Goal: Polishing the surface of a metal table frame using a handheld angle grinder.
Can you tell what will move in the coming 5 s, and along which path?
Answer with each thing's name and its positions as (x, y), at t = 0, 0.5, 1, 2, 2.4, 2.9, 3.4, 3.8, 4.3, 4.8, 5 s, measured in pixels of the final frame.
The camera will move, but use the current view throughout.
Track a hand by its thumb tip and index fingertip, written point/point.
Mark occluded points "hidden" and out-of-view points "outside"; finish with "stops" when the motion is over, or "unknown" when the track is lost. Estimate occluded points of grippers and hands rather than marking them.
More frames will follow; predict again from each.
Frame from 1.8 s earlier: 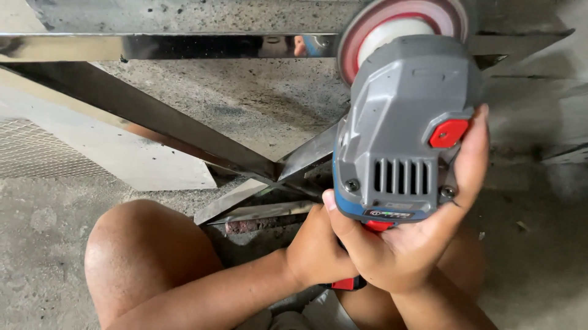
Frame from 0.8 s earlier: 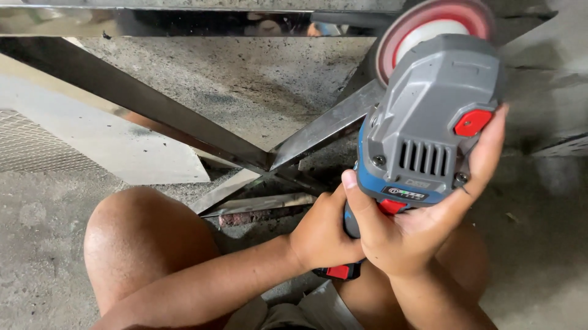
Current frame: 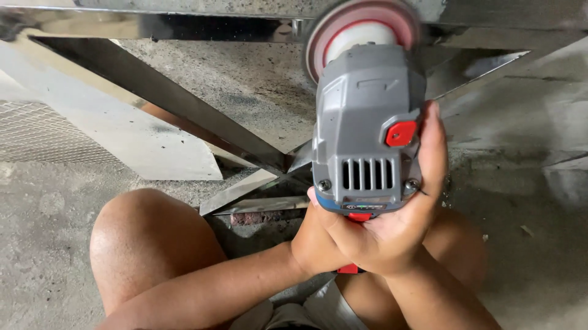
gray and blue cordless angle grinder: (367, 147) (409, 144) (437, 135) (354, 139) (396, 130) (348, 132) (344, 132) (397, 131) (458, 133) (414, 135) (376, 136)
left hand: (373, 231)/(379, 194) (376, 233)/(380, 197) (381, 236)/(382, 189) (360, 239)/(366, 194) (354, 241)/(356, 190) (341, 236)/(345, 193) (344, 234)/(346, 198) (362, 237)/(366, 196) (386, 244)/(388, 193) (371, 242)/(376, 192) (362, 236)/(365, 198)
right hand: (326, 194)/(432, 114) (348, 193)/(474, 127) (368, 177)/(510, 122) (302, 200)/(419, 110) (323, 185)/(460, 123) (289, 186)/(403, 113) (285, 191)/(397, 104) (325, 186)/(464, 111) (375, 180)/(539, 131) (343, 184)/(487, 127) (315, 185)/(440, 119)

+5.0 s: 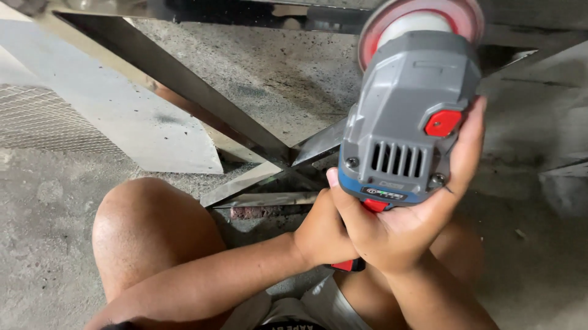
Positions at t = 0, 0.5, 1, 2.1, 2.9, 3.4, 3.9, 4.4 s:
gray and blue cordless angle grinder: (401, 132) (357, 127) (379, 138) (460, 124) (458, 142) (428, 121) (464, 113) (489, 128)
left hand: (377, 230)/(382, 193) (361, 222)/(365, 185) (360, 232)/(366, 200) (388, 237)/(390, 190) (392, 247)/(384, 198) (376, 237)/(371, 191) (386, 241)/(381, 185) (372, 254)/(385, 197)
right hand: (340, 176)/(475, 114) (306, 176)/(417, 99) (319, 181)/(435, 117) (377, 168)/(542, 116) (389, 183)/(526, 126) (356, 174)/(500, 101) (374, 171)/(544, 101) (416, 206)/(490, 144)

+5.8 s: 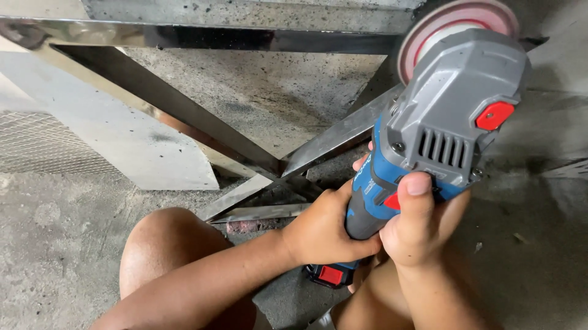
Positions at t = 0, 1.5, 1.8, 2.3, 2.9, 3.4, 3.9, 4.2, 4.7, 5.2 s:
gray and blue cordless angle grinder: (439, 125) (452, 129) (443, 131) (392, 131) (376, 133) (412, 139) (457, 137) (442, 138) (406, 140) (459, 135)
left hand: (372, 244)/(372, 197) (404, 241)/(391, 208) (402, 240)/(389, 207) (372, 227)/(361, 200) (369, 221)/(354, 200) (390, 233)/(377, 206) (394, 247)/(393, 199) (391, 244)/(389, 203) (392, 233)/(379, 205) (394, 243)/(392, 193)
right hand: (412, 181)/(405, 129) (432, 185)/(438, 133) (423, 188)/(437, 135) (376, 190)/(389, 136) (363, 191)/(372, 136) (393, 195)/(399, 140) (439, 196)/(431, 145) (424, 198)/(416, 149) (396, 199)/(415, 131) (440, 196)/(429, 140)

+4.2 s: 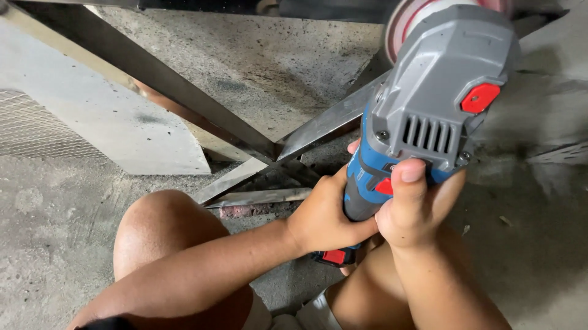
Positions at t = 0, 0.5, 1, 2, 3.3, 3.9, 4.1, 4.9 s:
gray and blue cordless angle grinder: (429, 109) (391, 112) (446, 106) (385, 100) (431, 109) (419, 102) (399, 104) (370, 102)
left hand: (377, 223)/(376, 182) (378, 211)/(366, 183) (380, 222)/(379, 172) (363, 204)/(350, 175) (382, 220)/(374, 180) (371, 217)/(368, 171) (362, 215)/(360, 170) (355, 197)/(341, 172)
right hand: (404, 167)/(400, 120) (376, 170)/(399, 100) (421, 164)/(414, 110) (361, 158)/(369, 103) (407, 167)/(406, 114) (397, 159)/(393, 110) (375, 159)/(382, 104) (348, 161)/(366, 93)

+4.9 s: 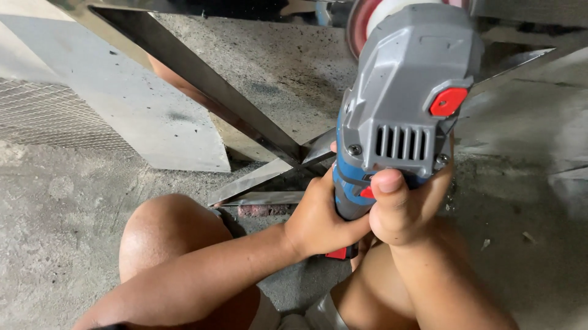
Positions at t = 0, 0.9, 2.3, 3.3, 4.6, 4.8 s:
gray and blue cordless angle grinder: (401, 116) (477, 122) (504, 121) (491, 117) (459, 125) (463, 124)
left hand: (379, 209)/(365, 184) (397, 233)/(398, 181) (410, 235)/(407, 184) (407, 235)/(407, 184) (408, 232)/(394, 195) (412, 231)/(398, 198)
right hand: (382, 176)/(399, 108) (452, 179)/(448, 123) (488, 180)/(477, 119) (472, 177)/(463, 119) (435, 182)/(438, 129) (442, 182)/(447, 124)

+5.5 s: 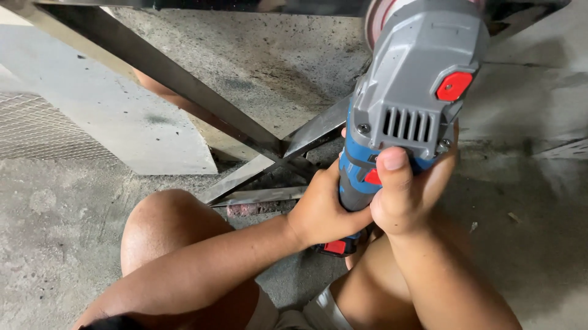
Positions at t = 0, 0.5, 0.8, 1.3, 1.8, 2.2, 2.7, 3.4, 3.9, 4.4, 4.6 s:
gray and blue cordless angle grinder: (409, 99) (382, 98) (412, 94) (477, 105) (462, 97) (436, 97) (452, 93) (430, 99) (452, 96) (422, 100) (436, 100)
left hand: (374, 208)/(371, 164) (363, 201)/(356, 158) (369, 204)/(364, 157) (389, 217)/(387, 170) (387, 214)/(385, 171) (382, 212)/(379, 166) (383, 213)/(380, 168) (388, 208)/(375, 177) (383, 214)/(380, 165) (377, 211)/(374, 168) (379, 210)/(373, 170)
right hand: (390, 154)/(409, 95) (367, 152)/(386, 87) (388, 148)/(388, 100) (389, 148)/(556, 103) (383, 139)/(539, 86) (362, 148)/(510, 72) (376, 139)/(524, 77) (361, 149)/(508, 72) (375, 142)/(524, 79) (354, 150)/(490, 79) (362, 148)/(499, 84)

